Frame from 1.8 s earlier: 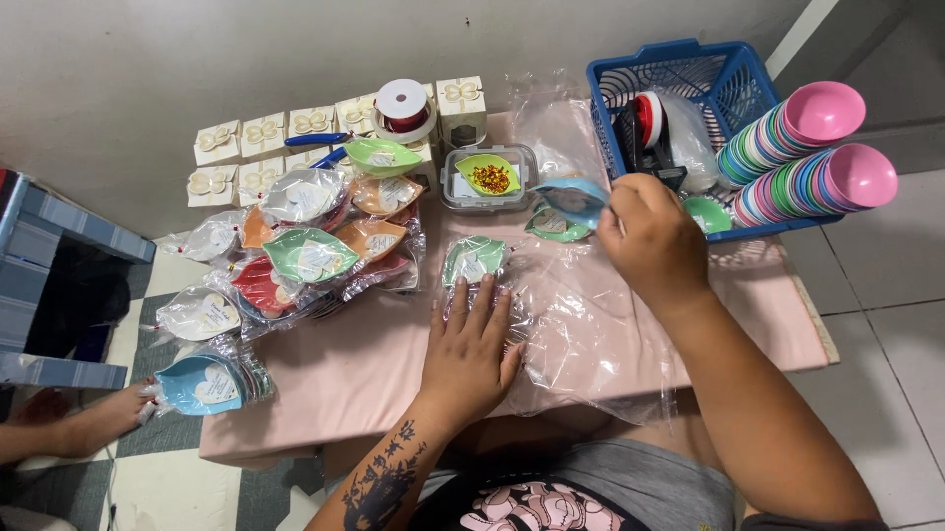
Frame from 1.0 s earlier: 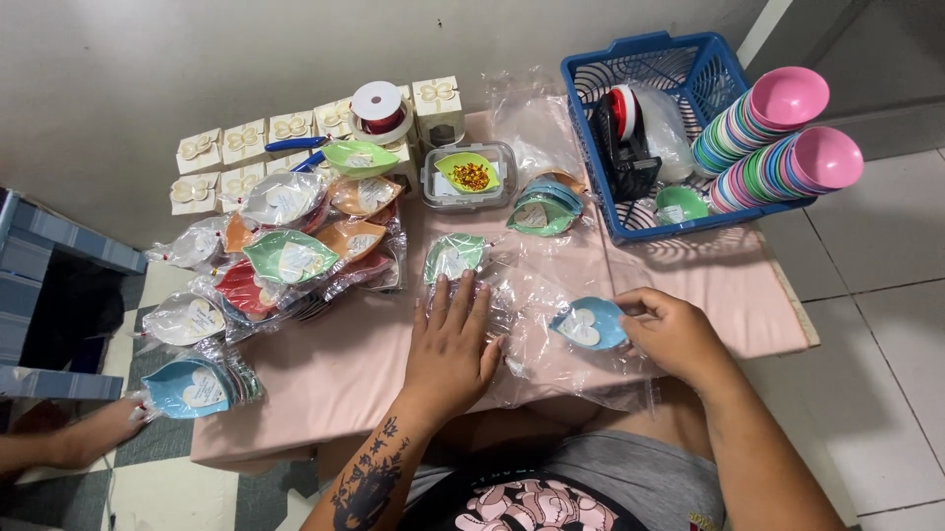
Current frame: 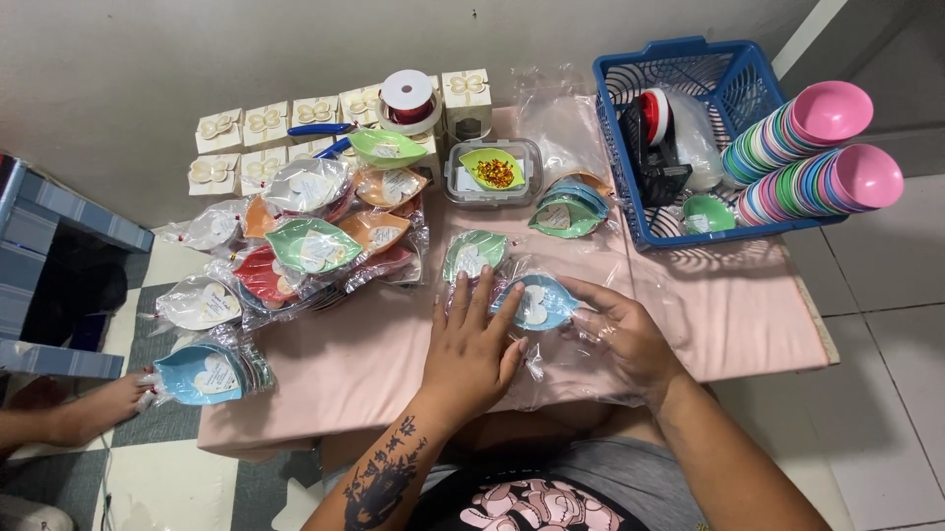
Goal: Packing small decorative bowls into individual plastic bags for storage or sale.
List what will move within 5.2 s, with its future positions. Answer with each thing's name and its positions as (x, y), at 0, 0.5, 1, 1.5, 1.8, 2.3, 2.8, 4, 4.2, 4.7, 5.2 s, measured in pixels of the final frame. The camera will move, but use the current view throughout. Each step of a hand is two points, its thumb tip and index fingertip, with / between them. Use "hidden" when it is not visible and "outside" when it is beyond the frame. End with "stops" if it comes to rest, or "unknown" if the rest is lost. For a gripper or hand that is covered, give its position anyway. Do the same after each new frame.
blue leaf-shaped bowl: (537, 302) (525, 300) (511, 294) (504, 292) (497, 295) (492, 299) (481, 298) (478, 299) (480, 295) hidden hidden
clear plastic bag: (564, 333) (562, 332) (561, 329) (555, 328) (555, 328) (555, 328) (549, 326) (548, 328) (549, 327) (561, 326) (581, 324)
left hand: (524, 342)/(518, 286) (524, 343)/(523, 289) (527, 344)/(524, 290) (526, 345)/(525, 292) (526, 345)/(525, 294) (531, 344)/(525, 290) (465, 346)/(440, 296) (462, 342)/(453, 297) (478, 333)/(468, 298) (528, 303)/(488, 256) (526, 305)/(490, 257)
right hand: (575, 316)/(564, 281) (540, 337)/(546, 276) (523, 320)/(528, 280) (517, 310)/(520, 283) (516, 305)/(514, 285) (521, 314)/(504, 292) (525, 325)/(522, 290) (516, 297)/(513, 287) (512, 294)/(510, 283) (534, 299)/(523, 284) (638, 205)/(620, 204)

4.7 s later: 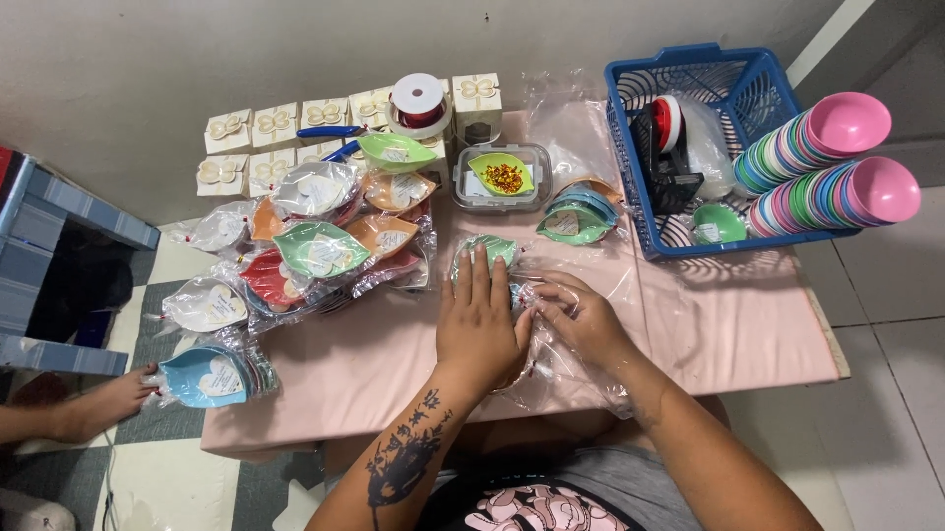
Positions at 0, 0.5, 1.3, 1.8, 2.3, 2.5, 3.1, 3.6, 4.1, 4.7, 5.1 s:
green leaf-shaped bowl: (573, 226) (573, 226) (588, 206) (723, 348) (578, 302) (567, 294) (540, 271) (527, 263) (511, 262) (513, 264) (516, 268)
clear plastic bag: (565, 333) (586, 332) (586, 332) (586, 332) (579, 342) (577, 342) (573, 338) (565, 333) (564, 332) (559, 334) (556, 335)
left hand: (534, 310)/(495, 262) (531, 312)/(496, 263) (527, 312)/(494, 263) (527, 311)/(497, 262) (534, 319)/(504, 269) (531, 324)/(506, 275) (529, 325)/(508, 272) (508, 312)/(482, 258) (515, 317)/(491, 257) (518, 318)/(497, 259) (511, 300)/(475, 250)
right hand: (539, 307)/(529, 291) (648, 215)/(630, 213) (620, 188)/(623, 185) (772, 351)/(767, 321) (595, 329)/(589, 288) (578, 346)/(578, 275) (547, 298)/(554, 249) (546, 290)/(567, 254) (545, 286)/(551, 253) (546, 284)/(551, 261) (552, 290)/(560, 262)

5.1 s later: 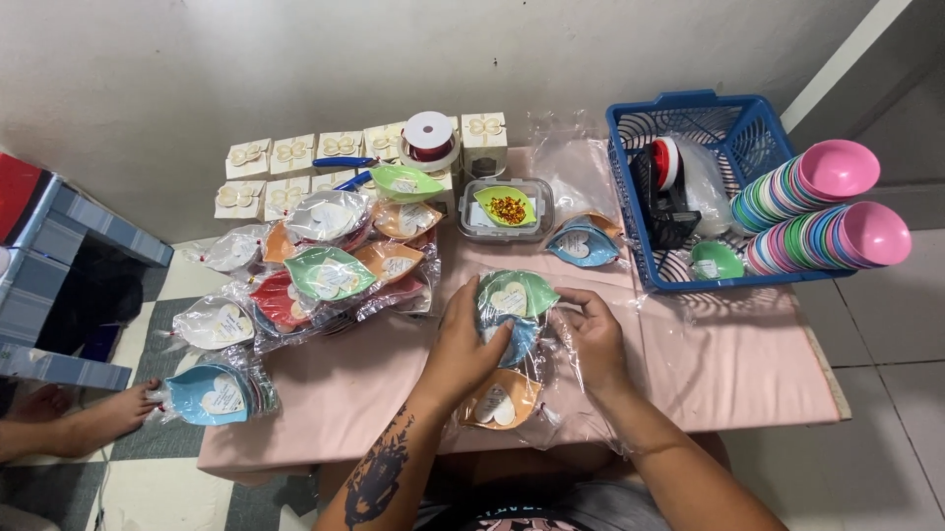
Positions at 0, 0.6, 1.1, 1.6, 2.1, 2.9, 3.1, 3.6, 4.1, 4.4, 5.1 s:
green leaf-shaped bowl: (517, 295) (520, 294) (525, 289) (524, 290) (527, 285) (518, 285) (520, 286) (520, 285) (533, 285) (534, 284) (524, 281)
left hand: (511, 326)/(478, 277) (528, 343)/(504, 273) (524, 316)/(497, 270) (531, 316)/(491, 267) (490, 298)/(500, 284) (502, 291)/(487, 281) (483, 271)/(468, 271) (498, 276)/(464, 251) (535, 301)/(517, 259) (546, 310)/(533, 268) (543, 309)/(532, 265)
right hand: (551, 318)/(560, 291) (547, 318)/(545, 288) (584, 288)/(570, 274) (556, 300)/(562, 274) (562, 296)/(574, 278) (556, 296)/(550, 277) (567, 295)/(561, 270) (570, 305)/(545, 273) (576, 289)/(562, 279) (561, 298)/(545, 285) (555, 306)/(543, 282)

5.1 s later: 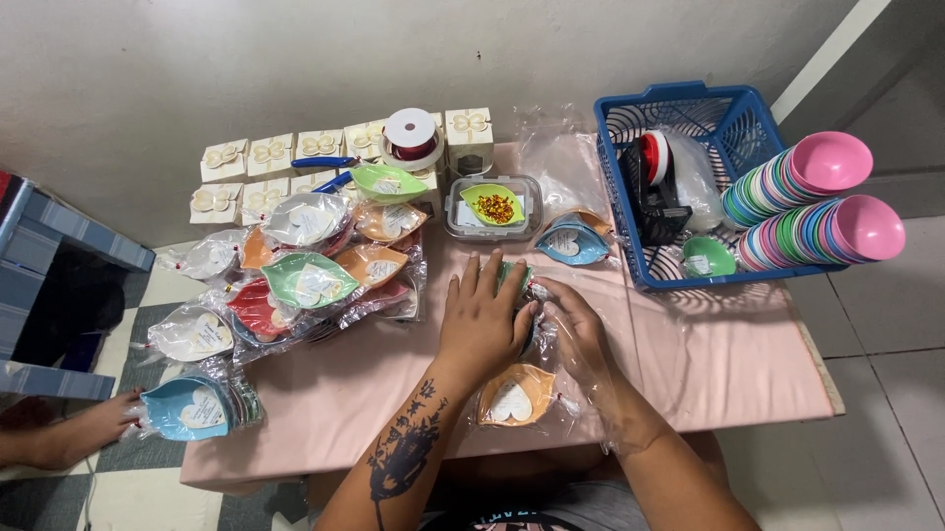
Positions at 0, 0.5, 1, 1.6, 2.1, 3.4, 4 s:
green leaf-shaped bowl: (512, 280) (496, 282) (480, 284) stops
left hand: (533, 307)/(521, 263) (544, 308)/(520, 264) (559, 319)/(521, 275) (556, 320)/(523, 273) (516, 389)/(496, 331) (528, 415)/(520, 357) (525, 412)/(521, 357)
right hand: (546, 304)/(533, 280) (555, 310)/(527, 285) (566, 312)/(540, 288) (551, 304)/(529, 286) (562, 342)/(558, 313) (565, 401)/(548, 372) (567, 397)/(540, 366)

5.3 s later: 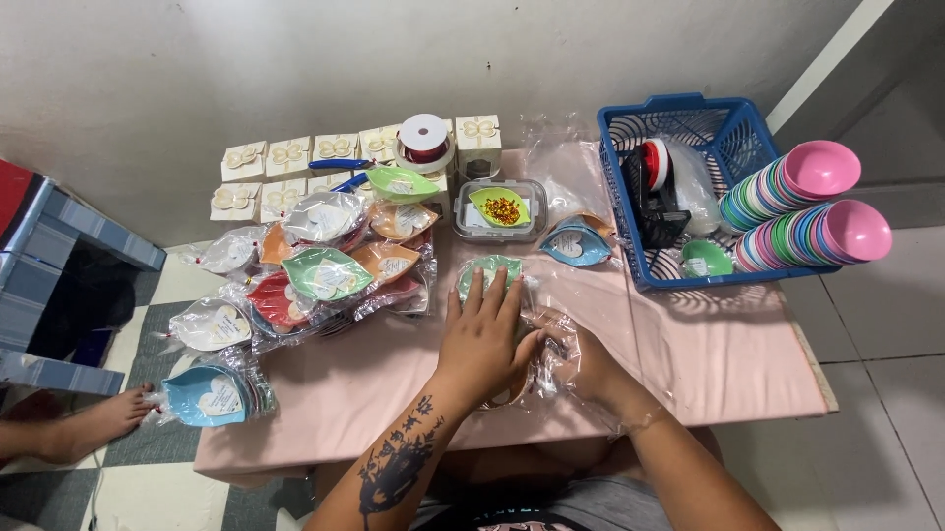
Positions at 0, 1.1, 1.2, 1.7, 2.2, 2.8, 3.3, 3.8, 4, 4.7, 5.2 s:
left hand: (544, 336)/(516, 282) (540, 327)/(516, 268) (539, 325)/(515, 266) (540, 328)/(515, 270) (541, 331)/(515, 271) (562, 342)/(507, 280) (557, 341)/(507, 282) (556, 327)/(504, 266) (557, 328)/(505, 267) (568, 360)/(509, 291) (556, 352)/(512, 289)
right hand: (541, 364)/(540, 310) (533, 292)/(523, 263) (575, 303)/(531, 262) (530, 300)/(524, 275) (533, 292)/(518, 265) (530, 303)/(516, 273) (532, 299)/(518, 266) (535, 299)/(518, 270) (533, 299)/(515, 272) (530, 304)/(514, 282) (537, 308)/(520, 278)

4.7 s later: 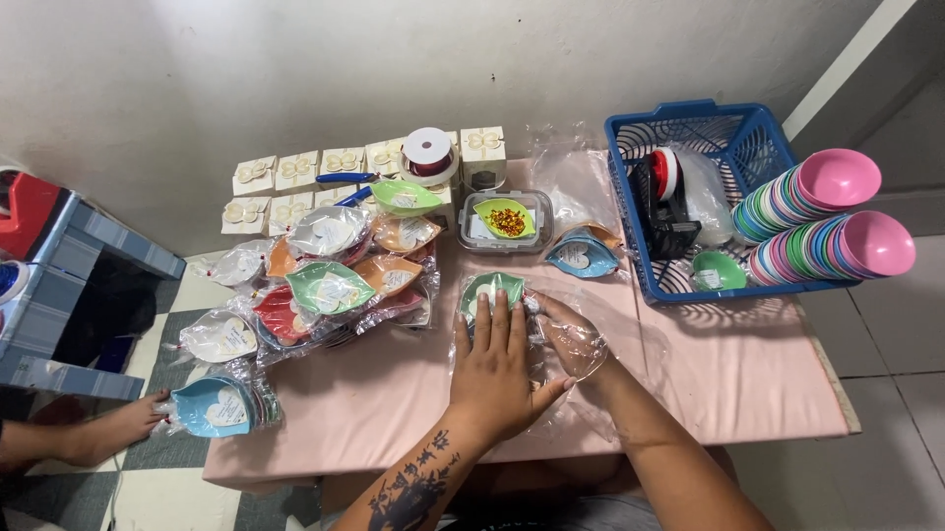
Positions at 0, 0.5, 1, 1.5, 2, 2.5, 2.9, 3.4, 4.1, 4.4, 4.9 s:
blue leaf-shaped bowl: (582, 257) (582, 257) (582, 257) (582, 257) (582, 257) (577, 259) (584, 247) (752, 361) (590, 350) (581, 332) (565, 326)
clear plastic bag: (560, 363) (558, 362) (560, 362) (566, 364) (585, 372) (585, 372) (585, 372) (585, 372) (571, 373) (565, 369) (560, 364)
left hand: (574, 380)/(516, 308) (562, 371)/(518, 306) (567, 338)/(509, 278) (562, 326)/(508, 277) (491, 382)/(507, 348) (440, 401)/(478, 389) (453, 404)/(482, 392) (465, 405)/(487, 392) (460, 407)/(480, 397) (474, 403)/(484, 394) (524, 344)/(508, 294)
right hand: (536, 322)/(520, 299) (543, 325)/(527, 294) (543, 326)/(527, 290) (568, 342)/(556, 299) (688, 288)/(680, 270) (600, 239)/(601, 237) (618, 233)/(625, 225) (799, 375)/(813, 353) (626, 373)/(617, 355) (599, 373)/(607, 341) (586, 368)/(608, 318)

